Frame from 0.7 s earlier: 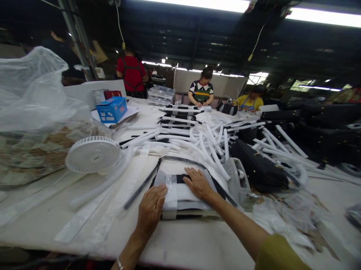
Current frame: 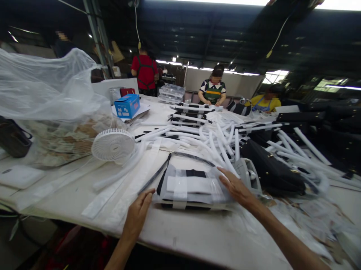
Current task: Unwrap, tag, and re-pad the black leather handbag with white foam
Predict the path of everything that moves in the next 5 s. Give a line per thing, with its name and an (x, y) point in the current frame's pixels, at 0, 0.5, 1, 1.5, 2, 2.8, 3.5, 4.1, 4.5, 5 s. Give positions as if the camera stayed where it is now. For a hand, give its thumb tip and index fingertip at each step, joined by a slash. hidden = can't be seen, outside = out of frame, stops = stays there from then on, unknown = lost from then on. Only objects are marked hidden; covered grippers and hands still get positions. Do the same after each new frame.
left hand: (151, 194)/(154, 190) (152, 186)/(154, 183) (162, 180)/(163, 175) (162, 175)/(163, 174) (167, 174)/(164, 166) (170, 186)/(167, 173) (166, 187)/(159, 171) (175, 175)/(179, 175) (168, 172)/(179, 171) (219, 178)/(222, 173)
right hand: (218, 177)/(215, 169) (234, 173)/(228, 171) (237, 182)/(227, 174) (226, 174)/(220, 176) (221, 178)/(221, 172) (230, 194)/(232, 182) (234, 183)/(243, 166) (228, 175)/(229, 170) (228, 175)/(230, 171) (247, 166)/(228, 164)

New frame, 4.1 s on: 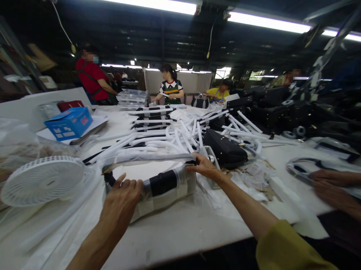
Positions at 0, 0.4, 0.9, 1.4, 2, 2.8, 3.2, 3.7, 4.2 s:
brown hang tag with white string: hidden hidden hidden hidden hidden hidden hidden (233, 202) (193, 200)
brown hang tag with white string: hidden hidden hidden hidden hidden hidden hidden (228, 175) (194, 195)
left hand: (133, 189)/(140, 187) (125, 189)/(141, 182) (178, 175)/(180, 169) (188, 167)/(188, 169) (171, 174)/(167, 165) (183, 223)/(187, 218) (183, 224)/(186, 223) (183, 221)/(187, 216) (183, 215)/(185, 203)
right hand: (187, 169)/(189, 163) (186, 169)/(189, 164) (198, 156)/(186, 159) (200, 156)/(187, 160) (213, 157)/(205, 158) (240, 182)/(236, 181) (235, 178)/(232, 180) (234, 170)/(233, 174) (194, 186)/(195, 188)

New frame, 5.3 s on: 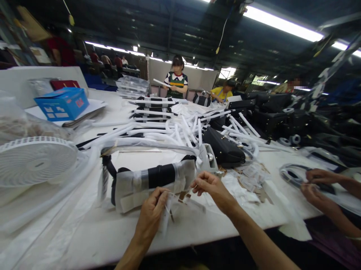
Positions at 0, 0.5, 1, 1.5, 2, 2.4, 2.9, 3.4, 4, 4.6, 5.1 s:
black handbag wrapped in white foam: (155, 183) (155, 183) (155, 183) (155, 183) (155, 183) (155, 183) (155, 183) (155, 183) (155, 183) (151, 188) (149, 189)
brown hang tag with white string: (170, 210) (161, 218) (157, 227) (161, 245) (173, 201) (180, 234) (166, 204) (164, 196) (151, 188) (132, 192) (122, 204)
brown hang tag with white string: (185, 197) (247, 165) hidden hidden hidden hidden hidden hidden hidden hidden hidden
left hand: (169, 193)/(170, 198) (157, 195)/(156, 205) (154, 198)/(151, 209) (150, 197)/(149, 209) (148, 196)/(147, 206) (149, 203)/(155, 195) (166, 206)/(172, 216) (154, 214)/(160, 217) (108, 203)/(110, 196) (104, 186)/(102, 174) (97, 182)/(108, 180)
right hand: (197, 178)/(197, 183) (255, 156)/(255, 158) (218, 175)/(214, 172) (161, 230)/(156, 221) (180, 192)/(182, 197) (184, 183)/(183, 193) (174, 206)/(167, 185) (166, 193)/(166, 201) (129, 168)/(126, 167) (110, 182)/(111, 176) (110, 180)/(112, 174)

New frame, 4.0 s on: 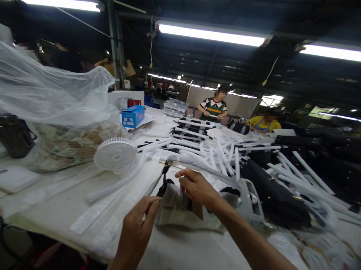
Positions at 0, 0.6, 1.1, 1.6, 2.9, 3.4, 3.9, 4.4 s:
brown hang tag with white string: (197, 208) (179, 204) (169, 213) (168, 203) (162, 203) (162, 211) stops
left hand: (161, 206)/(162, 200) (158, 189)/(158, 178) (154, 183)/(158, 184) (159, 182)/(161, 174) (153, 190)/(155, 184) (158, 183)/(162, 180) (157, 188)/(163, 181) (157, 191)/(160, 185)
right hand: (180, 180)/(176, 178) (164, 188)/(163, 182) (164, 185)/(163, 180) (163, 172)/(164, 172) (169, 162)/(172, 174) (163, 183)/(164, 183) (168, 177)/(171, 186) (166, 179)/(167, 186)

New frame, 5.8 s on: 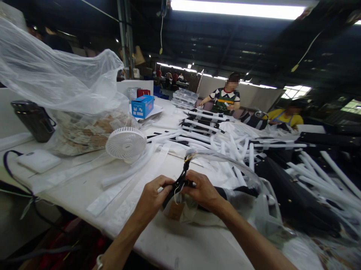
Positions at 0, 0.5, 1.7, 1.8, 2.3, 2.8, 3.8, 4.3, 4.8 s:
black handbag wrapped in white foam: (206, 204) (206, 205) (208, 203) (208, 204) (207, 205) (203, 206) (203, 210) (218, 208) (214, 208)
brown hang tag with white string: (175, 210) (175, 211) (176, 211) (177, 211) (176, 212) (178, 211) (173, 213) (196, 228) hidden
left hand: (171, 186)/(176, 186) (170, 188)/(176, 187) (169, 194)/(178, 185) (169, 195)/(179, 186) (168, 191)/(172, 175) (160, 191)/(166, 178) (182, 166)/(189, 155) (186, 161)/(191, 159) (264, 185)/(275, 180)
right hand: (181, 189)/(181, 186) (181, 191)/(180, 186) (181, 188)/(181, 188) (181, 188)/(181, 189) (181, 191)/(178, 183) (184, 176)/(181, 169) (181, 181)/(180, 174) (211, 217)/(206, 216) (257, 195)/(255, 187)

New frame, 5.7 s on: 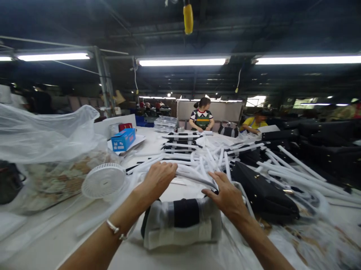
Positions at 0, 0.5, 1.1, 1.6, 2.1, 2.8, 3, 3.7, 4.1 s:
black handbag wrapped in white foam: (182, 221) (182, 222) (175, 223) (178, 224) (177, 222) (173, 223) stops
left hand: (173, 175)/(176, 173) (143, 178)/(150, 170) (143, 184)/(149, 181) (148, 192)/(153, 193) (147, 194)/(152, 193) (139, 222)/(144, 216) (140, 221)/(144, 216) (139, 214)/(142, 214) (139, 216)/(141, 217)
right hand: (205, 187)/(207, 175) (208, 179)/(210, 181) (204, 180)/(207, 180) (207, 179)/(210, 179) (210, 180)/(214, 177) (156, 196)/(160, 190) (148, 191)/(154, 195) (146, 191)/(150, 191) (145, 193)/(149, 192)

